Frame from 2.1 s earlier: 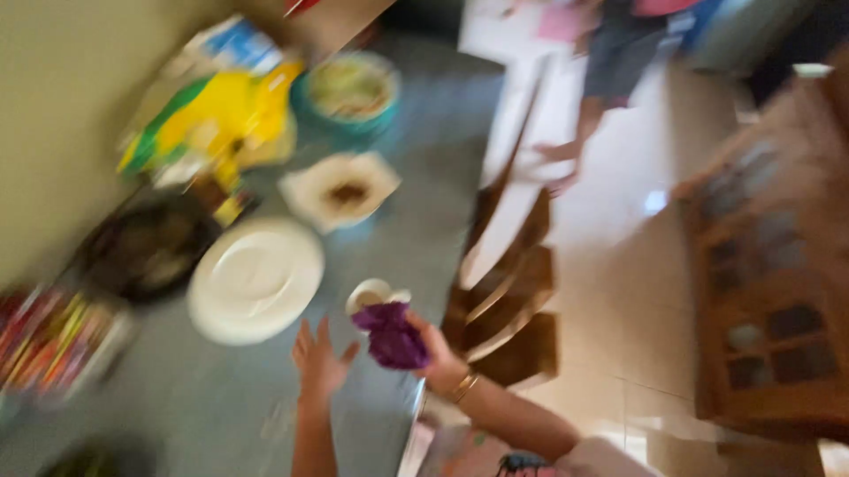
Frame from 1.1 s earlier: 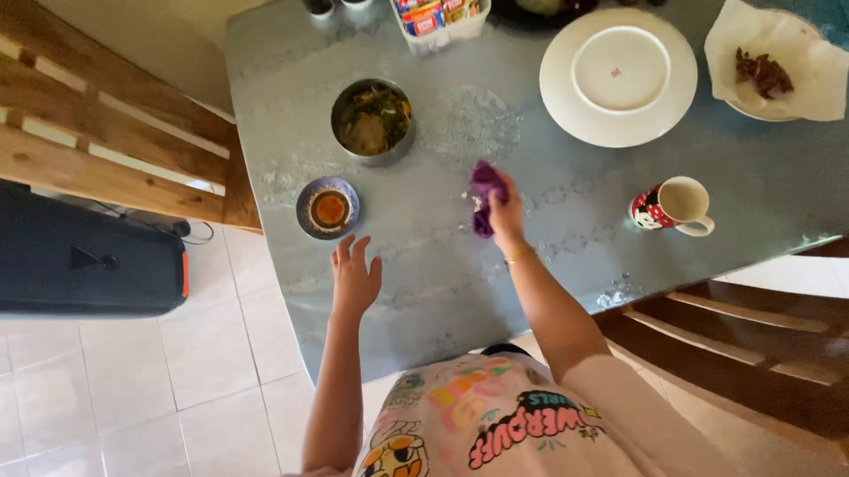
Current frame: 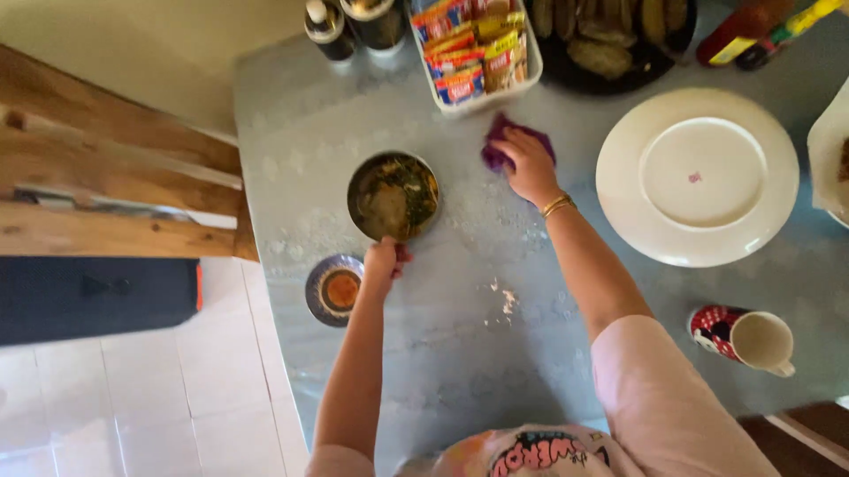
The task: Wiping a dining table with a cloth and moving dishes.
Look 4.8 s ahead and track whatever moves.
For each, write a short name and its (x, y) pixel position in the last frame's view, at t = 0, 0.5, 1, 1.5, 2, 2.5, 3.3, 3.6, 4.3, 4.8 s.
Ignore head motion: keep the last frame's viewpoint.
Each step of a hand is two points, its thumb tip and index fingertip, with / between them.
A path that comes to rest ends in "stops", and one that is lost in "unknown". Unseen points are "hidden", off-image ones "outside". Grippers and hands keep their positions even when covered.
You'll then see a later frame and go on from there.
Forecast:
purple cloth: (515, 143) (503, 254) (473, 172) (414, 267) (514, 251) (537, 326) (492, 318) (488, 320) (509, 384) (497, 371)
metal bowl of greens: (394, 196) (395, 196) (368, 201) (364, 169) (501, 174) (532, 202) (547, 214) stops
left hand: (393, 236)/(405, 247) (387, 233)/(401, 251) (349, 239)/(365, 255) (334, 212)/(347, 233) (462, 200)/(463, 219) (496, 225)/(496, 245) (362, 367)/(360, 372) (267, 417)/(275, 414) (300, 344)/(302, 330) (331, 284)/(334, 265)
right hand: (506, 163)/(498, 136) (504, 256)/(490, 230) (463, 195)/(468, 161) (428, 268)/(403, 281) (512, 264)/(496, 252) (534, 321)/(528, 307) (489, 322)/(497, 300) (496, 321)/(512, 301) (495, 375)/(526, 369) (482, 364)/(508, 361)

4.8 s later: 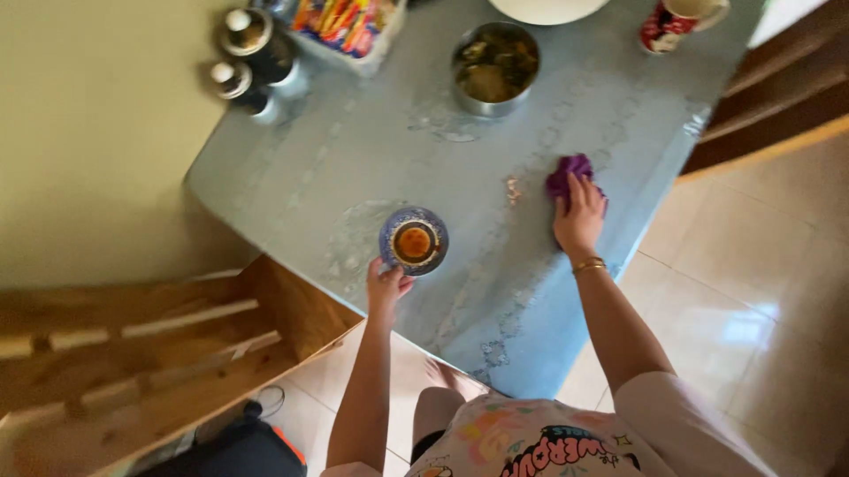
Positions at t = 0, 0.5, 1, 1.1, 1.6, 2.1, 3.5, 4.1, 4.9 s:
purple cloth: (573, 188) (576, 173) (585, 169) (587, 165) (587, 168) (582, 168) (463, 150) (280, 163) (319, 224)
blue patterned sauce dish: (414, 241) (453, 184) (561, 116) (575, 104) (580, 74) (579, 66) stops
left hand: (401, 267)/(389, 256) (429, 212)/(419, 198) (528, 142)/(518, 128) (545, 131)/(532, 117) (565, 107)/(549, 96) (561, 107)/(546, 103) (300, 277)/(302, 263) (297, 276)/(294, 266) (300, 296)/(312, 270)
right hand: (559, 197)/(572, 171) (562, 189)/(574, 165) (569, 185)/(582, 160) (571, 182)/(583, 158) (573, 188)/(584, 162) (565, 188)/(579, 162) (452, 162)/(456, 133) (276, 174)/(264, 156) (325, 224)/(309, 216)

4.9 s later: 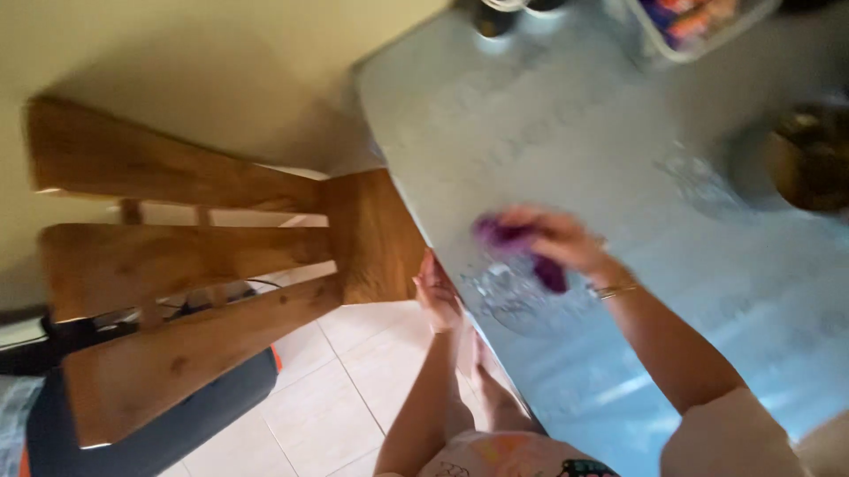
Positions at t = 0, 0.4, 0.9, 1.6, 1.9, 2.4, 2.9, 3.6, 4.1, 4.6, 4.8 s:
purple cloth: (520, 245) (658, 210) (597, 278) (637, 170) (498, 225) (470, 320) (539, 311) (460, 265) (491, 391) (605, 260) (486, 395)
left hand: (414, 280)/(433, 249) (425, 289)/(437, 259) (429, 295)/(438, 263) (433, 307)/(444, 274) (434, 309)/(447, 279) (439, 313)/(447, 286) (436, 311)/(452, 288) (430, 296)/(444, 275) (458, 348)/(469, 348) (491, 346)/(493, 356) (481, 351)/(495, 358)
right hand: (525, 247)/(514, 230) (667, 209)/(666, 187) (618, 268)/(625, 239) (641, 161)/(641, 135) (492, 214)/(472, 218) (478, 315)/(463, 306) (547, 300)/(540, 277) (465, 276)/(454, 267) (490, 382)/(479, 378) (607, 268)/(599, 257) (490, 383)/(477, 376)

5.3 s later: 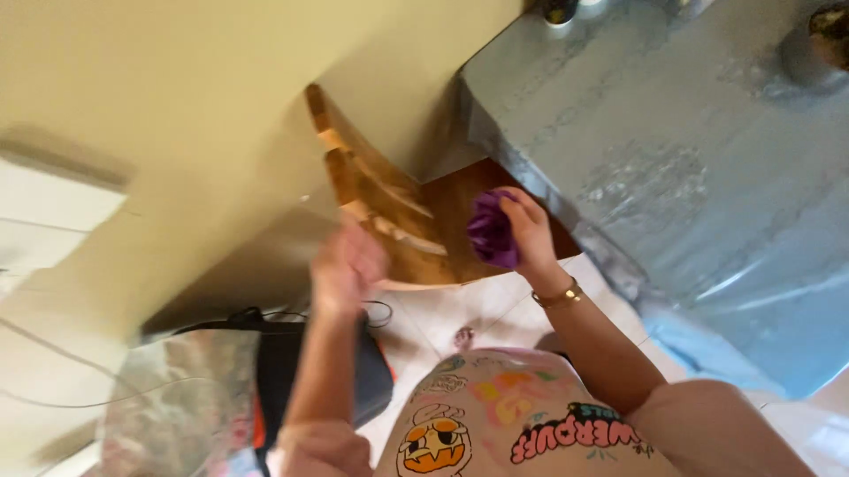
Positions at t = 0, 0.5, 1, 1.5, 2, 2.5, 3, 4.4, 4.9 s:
purple cloth: (492, 228) (513, 249) (591, 268) (652, 310) outside outside outside outside outside
wooden slat-back chair: (411, 219) (410, 216) (465, 214) (476, 219) (468, 212) (468, 212) hidden hidden hidden
left hand: (341, 221)/(350, 255) (300, 141)/(315, 160) (409, 166)/(424, 194) (427, 165)/(435, 195) (750, 339)/(725, 355) outside outside outside outside
right hand: (504, 199)/(491, 194) (533, 220)/(521, 213) (627, 248)/(618, 235) (691, 302)/(674, 279) outside outside outside outside outside

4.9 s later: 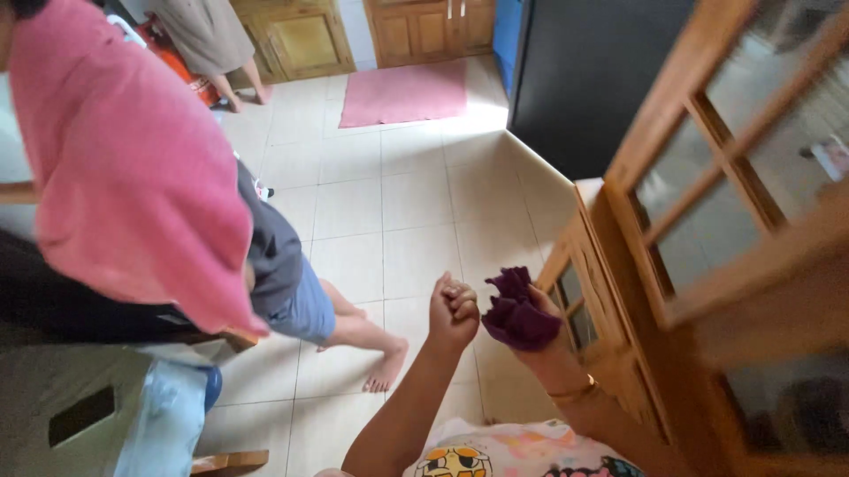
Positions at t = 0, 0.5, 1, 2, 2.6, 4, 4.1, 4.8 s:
purple cloth: (519, 311) (456, 120) (469, 35) outside outside outside outside outside
left hand: (448, 272)/(446, 292) (389, 126)/(390, 137) (421, 24)/(419, 32) outside outside outside outside outside
right hand: (530, 284)/(512, 278) (461, 105)/(448, 101) (475, 25)/(466, 25) outside outside outside outside outside

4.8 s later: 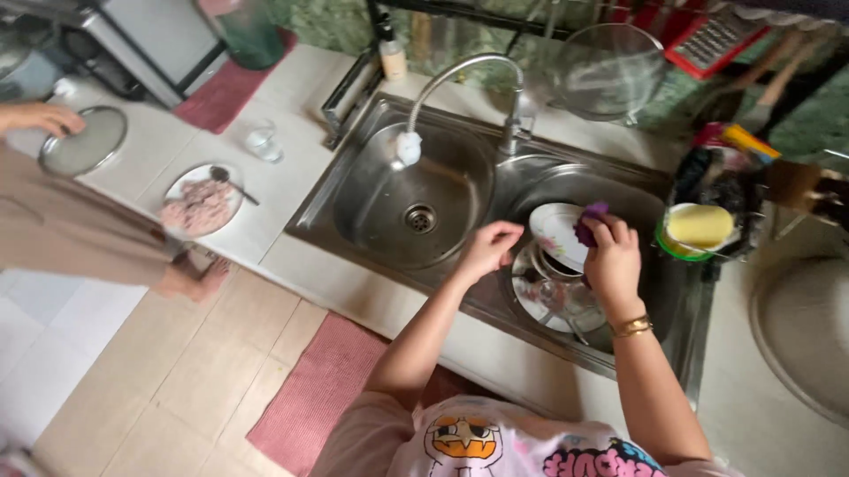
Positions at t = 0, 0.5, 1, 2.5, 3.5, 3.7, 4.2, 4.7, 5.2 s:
purple cloth: (592, 223) (420, 270) outside outside hidden hidden hidden outside outside
left hand: (518, 235)/(522, 231) (388, 293)/(368, 273) outside unknown
right hand: (598, 246)/(586, 220) (423, 260)/(399, 256) outside unknown

